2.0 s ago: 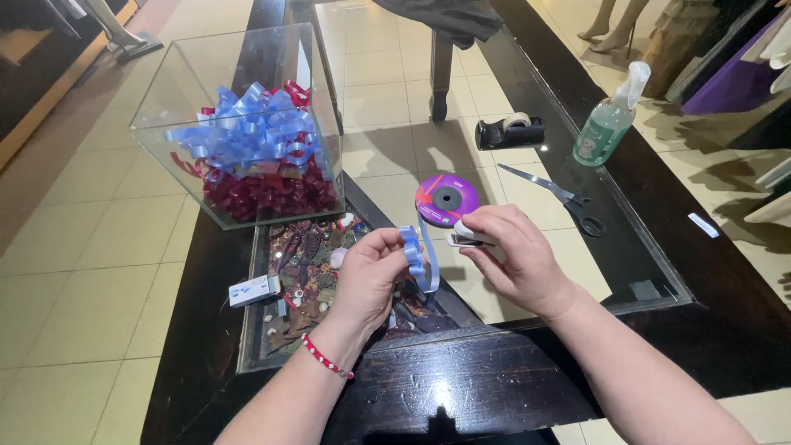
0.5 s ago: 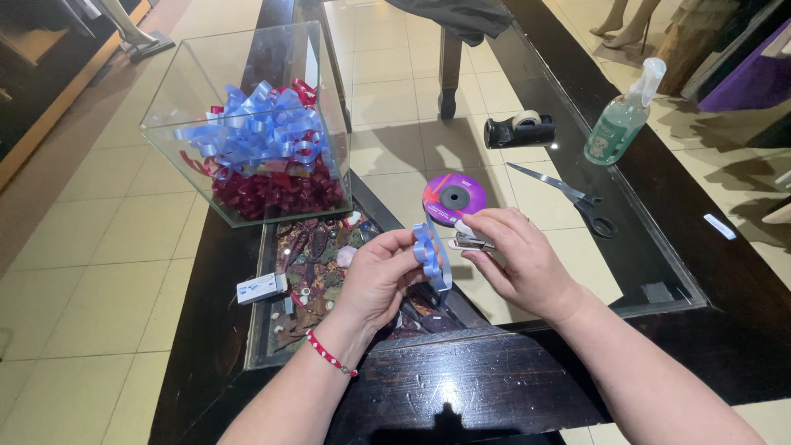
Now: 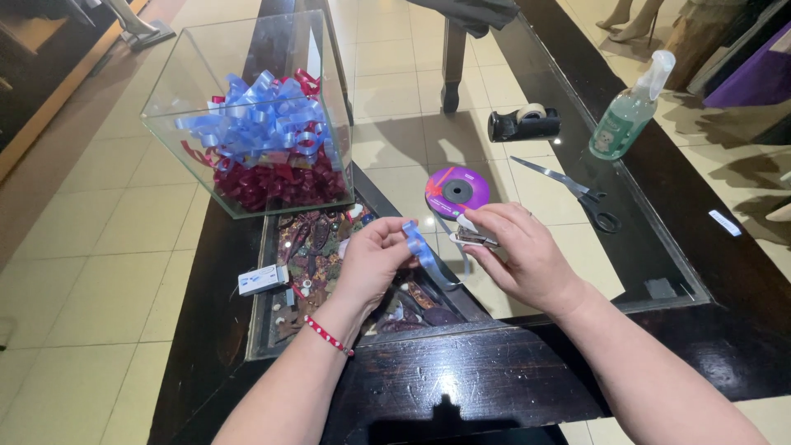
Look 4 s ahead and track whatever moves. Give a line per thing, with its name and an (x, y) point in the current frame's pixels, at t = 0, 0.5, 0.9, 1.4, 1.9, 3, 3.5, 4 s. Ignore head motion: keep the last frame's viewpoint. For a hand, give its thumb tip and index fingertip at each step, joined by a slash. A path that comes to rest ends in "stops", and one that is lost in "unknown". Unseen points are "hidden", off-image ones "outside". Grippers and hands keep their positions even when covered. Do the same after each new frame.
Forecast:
small white stapler: (472, 234) (475, 232) (469, 235) (447, 250) (454, 244) (461, 241) (470, 241) (471, 224)
blue ribbon bow: (419, 246) (403, 312) (409, 326) stops
left hand: (424, 241)/(416, 224) (384, 247)/(405, 236) (402, 225)/(409, 214) (444, 255)/(445, 234) (449, 254)/(451, 238) (450, 250)/(450, 234) (447, 251)/(444, 236) (434, 242)/(430, 224)
right hand: (464, 243)/(462, 210) (468, 241)/(464, 210) (464, 244)/(459, 215) (447, 264)/(441, 231) (455, 250)/(449, 230) (475, 240)/(472, 218) (489, 238)/(489, 217) (509, 224)/(510, 201)

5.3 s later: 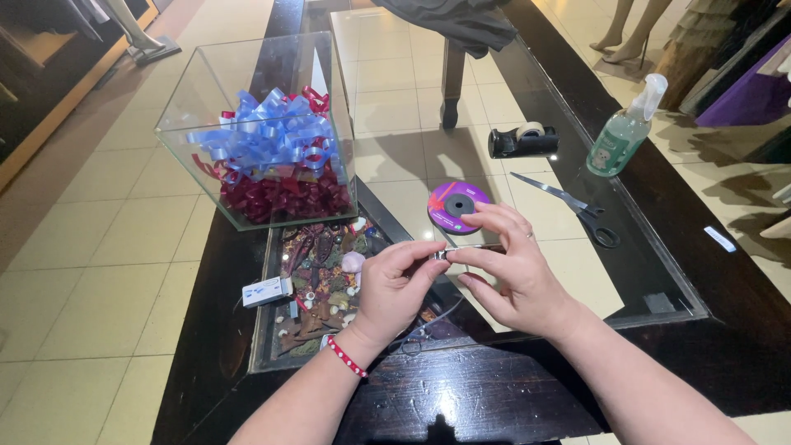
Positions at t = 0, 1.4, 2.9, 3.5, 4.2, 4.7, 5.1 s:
small white stapler: (467, 252) (471, 255) (477, 258) (472, 263) (474, 261) (467, 268) (461, 265)
left hand: (444, 258)/(444, 242) (437, 259)/(437, 241) (439, 263)/(439, 244) (446, 268)/(452, 255) (442, 264)/(448, 250) (453, 272)/(461, 261) (449, 269)/(456, 255)
right hand: (460, 275)/(449, 256) (476, 261)/(472, 245) (481, 265)/(482, 249) (485, 276)/(476, 257) (483, 275)/(476, 256) (481, 277)/(470, 261) (473, 275)/(466, 260)

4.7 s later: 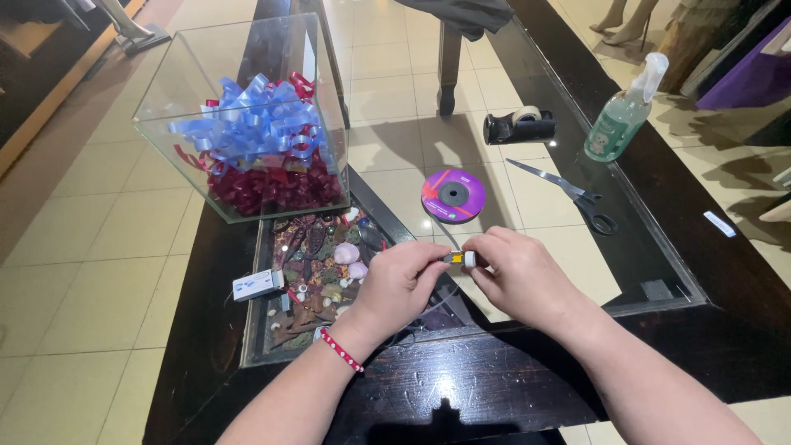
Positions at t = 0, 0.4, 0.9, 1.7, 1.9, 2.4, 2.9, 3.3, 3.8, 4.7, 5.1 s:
small white stapler: (461, 258) (455, 255) (452, 247) (446, 255) (446, 255) (448, 243) (450, 246) (450, 238) (450, 242) (476, 230) (474, 235)
left hand: (447, 263)/(455, 251) (443, 259)/(450, 246) (443, 255)/(442, 241) (445, 259)/(447, 239) (448, 260)/(450, 240) (449, 266)/(445, 234) (454, 264)/(451, 235) (436, 262)/(448, 239) (439, 261)/(446, 235) (351, 234)/(369, 220) (380, 258)/(383, 248)
right hand: (476, 267)/(465, 251) (467, 265)/(461, 250) (453, 260)/(443, 223) (445, 264)/(438, 242) (449, 263)/(440, 243) (450, 255)/(442, 224) (450, 258)/(442, 228) (452, 251)/(443, 221) (453, 253)/(442, 225) (469, 243)/(472, 206) (464, 248)/(469, 214)

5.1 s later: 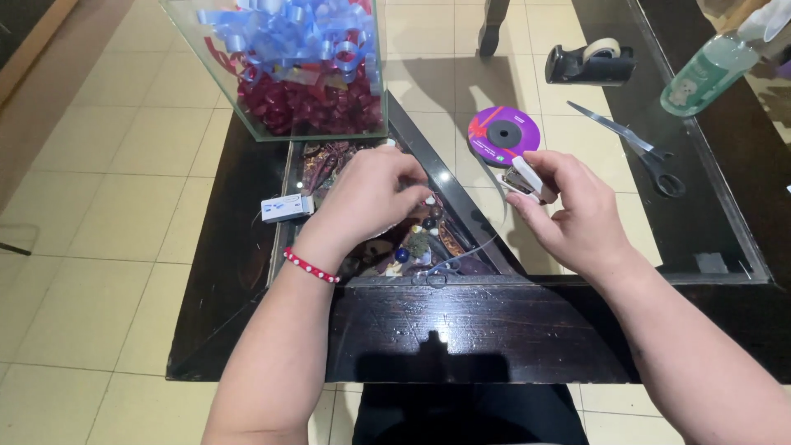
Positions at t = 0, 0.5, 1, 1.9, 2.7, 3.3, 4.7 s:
small white stapler: (525, 180) (561, 197) (567, 200) (577, 208) (577, 208) (577, 208) (547, 176)
blue ribbon bow: (433, 274) (433, 274) (433, 274) (431, 268) (478, 189) (473, 189) (462, 187)
left hand: (420, 193)/(423, 183) (438, 213)/(423, 216) (437, 204)/(416, 209) (425, 175)/(428, 174) (468, 186)/(470, 178) (463, 185)/(467, 177) (456, 181)/(456, 177)
right hand: (513, 193)/(527, 155) (574, 212)/(571, 196) (563, 209)/(583, 200) (441, 261)/(443, 262) (474, 183)/(477, 174) (470, 186)/(473, 178) (531, 192)/(525, 171)

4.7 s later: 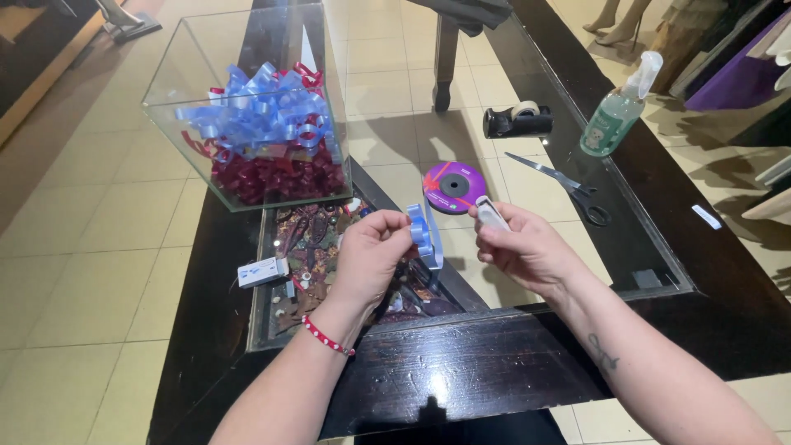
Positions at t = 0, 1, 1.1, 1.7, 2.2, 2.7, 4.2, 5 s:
small white stapler: (492, 218) (459, 229) (459, 231) (463, 237) (463, 238) (456, 233) (539, 213) (539, 213)
blue ribbon bow: (421, 234) (430, 240) (432, 239) (440, 244) (443, 246) (436, 241) (413, 225) (407, 222)
left hand: (414, 230)/(414, 227) (421, 239)/(423, 232) (423, 240)/(426, 235) (435, 244)/(438, 236) (444, 249)/(446, 230) (439, 237)/(436, 211) (414, 217)/(423, 218) (411, 215)/(421, 216)
right hand: (480, 232)/(474, 214) (453, 238)/(447, 211) (453, 242)/(447, 213) (452, 249)/(445, 220) (451, 248)/(447, 221) (448, 239)/(450, 213) (565, 197)/(573, 183) (576, 189)/(591, 197)

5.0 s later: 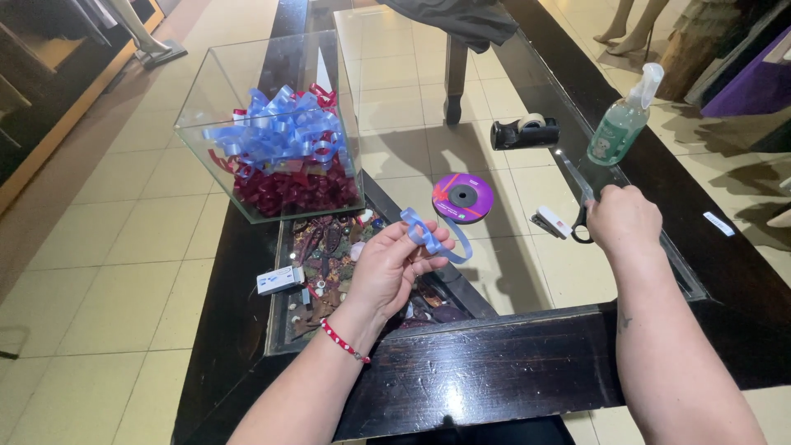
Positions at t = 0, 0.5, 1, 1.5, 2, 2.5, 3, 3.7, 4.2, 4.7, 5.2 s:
blue ribbon bow: (420, 232) (423, 234) (435, 240) (413, 231) (407, 226) (348, 200) (349, 200) (361, 204) (298, 112) hidden hidden
black-handled scissors: (585, 192) (590, 198) (493, 206) (462, 233) (460, 220) (414, 261) (402, 278) (410, 272) (532, 185) (611, 193) (607, 204)
left hand: (424, 226)/(434, 227) (427, 227)/(437, 227) (437, 233)/(446, 227) (411, 221)/(423, 221) (403, 215)/(415, 213) (340, 195)/(345, 189) (341, 195)/(346, 188) (354, 199)/(361, 194) (290, 129)/(297, 113) (354, 117)/(375, 102) (432, 253)/(438, 261)
right hand: (589, 199)/(604, 207) (583, 211)/(603, 226) (501, 223)/(500, 204) (471, 257)/(464, 231) (468, 246)/(467, 218) (437, 292)/(415, 275) (424, 304)/(401, 295) (426, 298)/(420, 305) (528, 213)/(529, 188) (618, 209)/(629, 203) (610, 216)/(627, 214)

